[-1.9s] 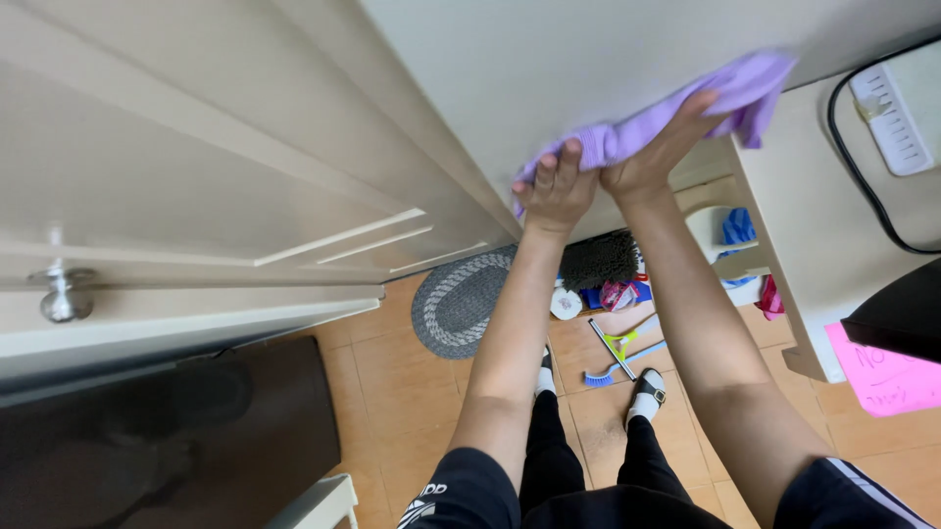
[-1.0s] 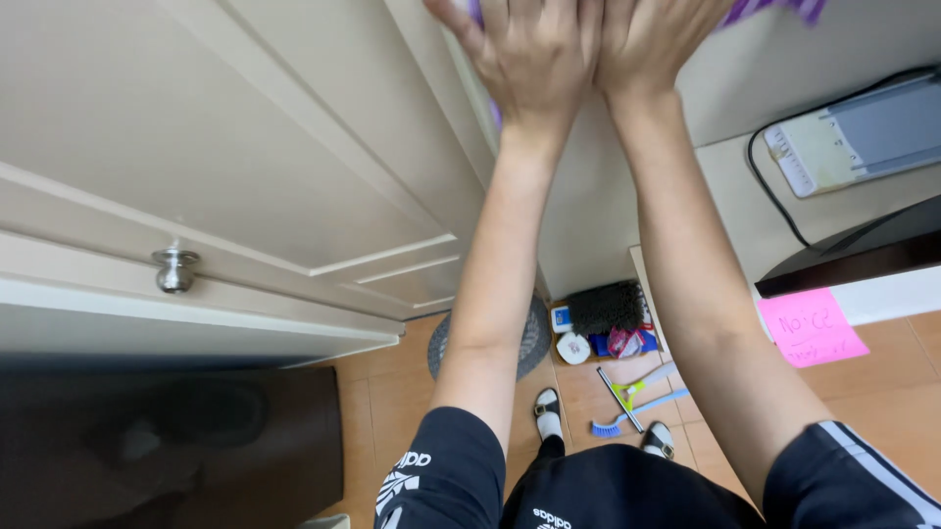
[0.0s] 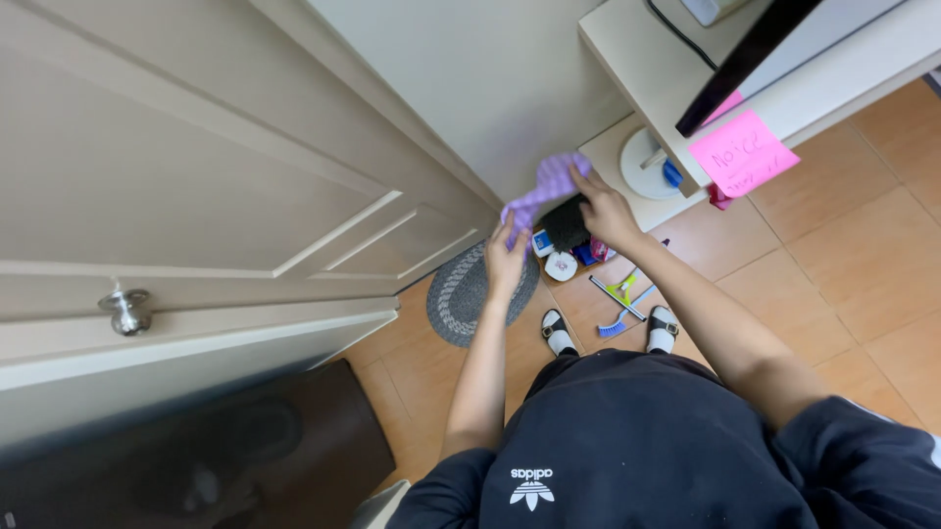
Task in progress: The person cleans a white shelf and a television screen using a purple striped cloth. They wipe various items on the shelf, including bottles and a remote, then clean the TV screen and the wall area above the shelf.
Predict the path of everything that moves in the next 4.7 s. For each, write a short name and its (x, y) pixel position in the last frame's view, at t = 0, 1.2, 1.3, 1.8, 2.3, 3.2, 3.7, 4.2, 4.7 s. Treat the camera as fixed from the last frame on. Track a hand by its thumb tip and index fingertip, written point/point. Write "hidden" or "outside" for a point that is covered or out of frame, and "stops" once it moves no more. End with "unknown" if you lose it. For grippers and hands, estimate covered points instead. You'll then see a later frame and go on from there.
purple striped cloth: (544, 187) outside outside outside outside outside outside outside outside
left hand: (527, 229)/(509, 206) outside/(928, 42) outside/(928, 41) outside outside outside outside outside outside
right hand: (585, 207)/(570, 163) outside outside outside outside outside outside outside outside

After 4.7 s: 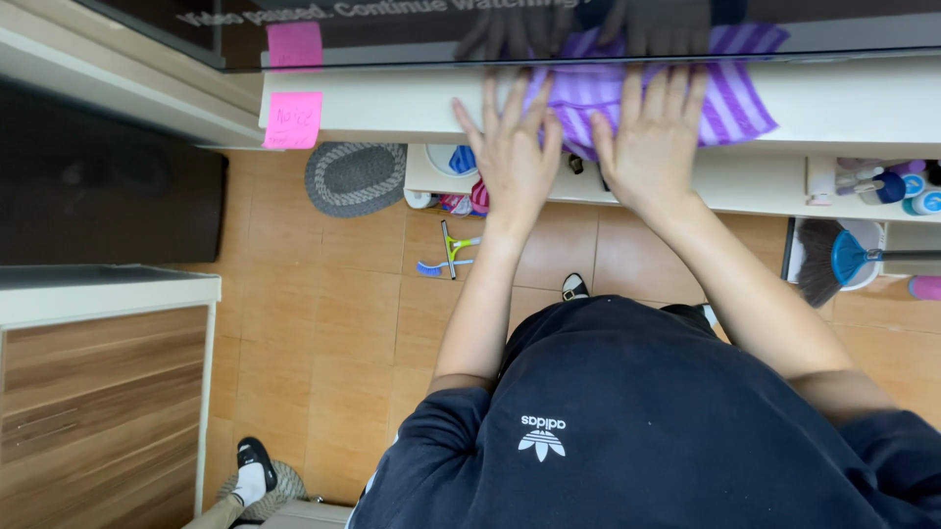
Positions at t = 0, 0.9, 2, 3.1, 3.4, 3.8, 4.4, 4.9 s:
purple striped cloth: (620, 97) (575, 81) (905, 57) (743, 256) (697, 250) (710, 258) (646, 253) (682, 246)
left hand: (551, 115)/(547, 80) (567, 94)/(536, 52) (881, 87)/(863, 29) (687, 241)/(702, 229) (652, 255)/(644, 242) (682, 285)/(673, 225) (669, 239)/(658, 227) (643, 294)/(645, 227)
right hand: (597, 118)/(642, 69) (580, 110)/(574, 54) (907, 96)/(928, 50) (760, 248)/(769, 229) (717, 252)/(721, 258) (726, 232)/(723, 245) (656, 281)/(674, 238) (723, 232)/(720, 220)

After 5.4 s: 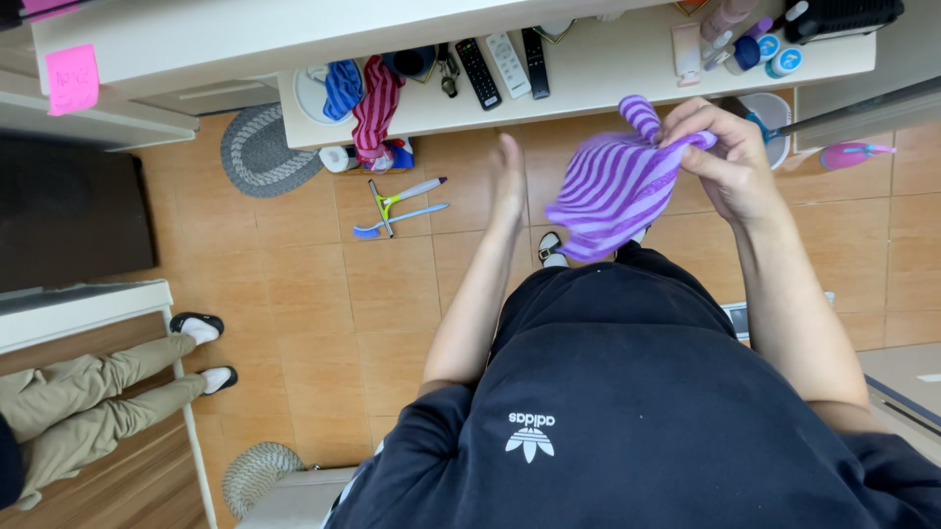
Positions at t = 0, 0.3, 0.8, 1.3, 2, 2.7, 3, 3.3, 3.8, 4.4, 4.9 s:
purple striped cloth: (617, 184) (648, 174) (617, 175) (602, 144) (627, 202) (616, 168) (637, 164) (639, 163) (620, 156) (625, 178) (620, 159)
left hand: (518, 136)/(527, 137) (590, 163)/(622, 194) (581, 141)/(588, 138) (521, 134)/(497, 137) (625, 187)/(625, 169) (586, 158)/(593, 140) (624, 181)/(597, 143) (641, 191)/(635, 168) (626, 186)/(620, 175) (619, 177)/(613, 170) (590, 172)/(568, 152)
right hand: (677, 154)/(673, 144) (673, 160)/(672, 143) (670, 156)/(659, 143) (688, 122)/(697, 118) (628, 197)/(633, 157) (658, 156)/(658, 134) (656, 158)/(655, 146) (646, 163)/(651, 138) (656, 149)/(651, 139) (663, 150)/(626, 159) (682, 133)/(668, 135)

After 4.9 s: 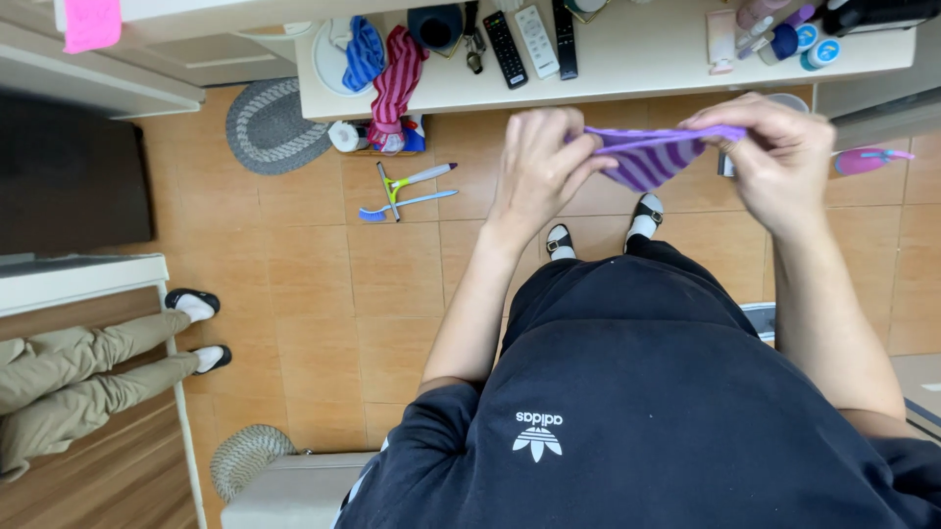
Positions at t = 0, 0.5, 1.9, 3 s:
purple striped cloth: (650, 153) (630, 137) outside outside
left hand: (615, 166)/(591, 145) (584, 136)/(574, 94) (640, 69)/(610, 36) outside
right hand: (713, 126)/(698, 127) (692, 128)/(694, 112) (688, 78)/(728, 39) outside

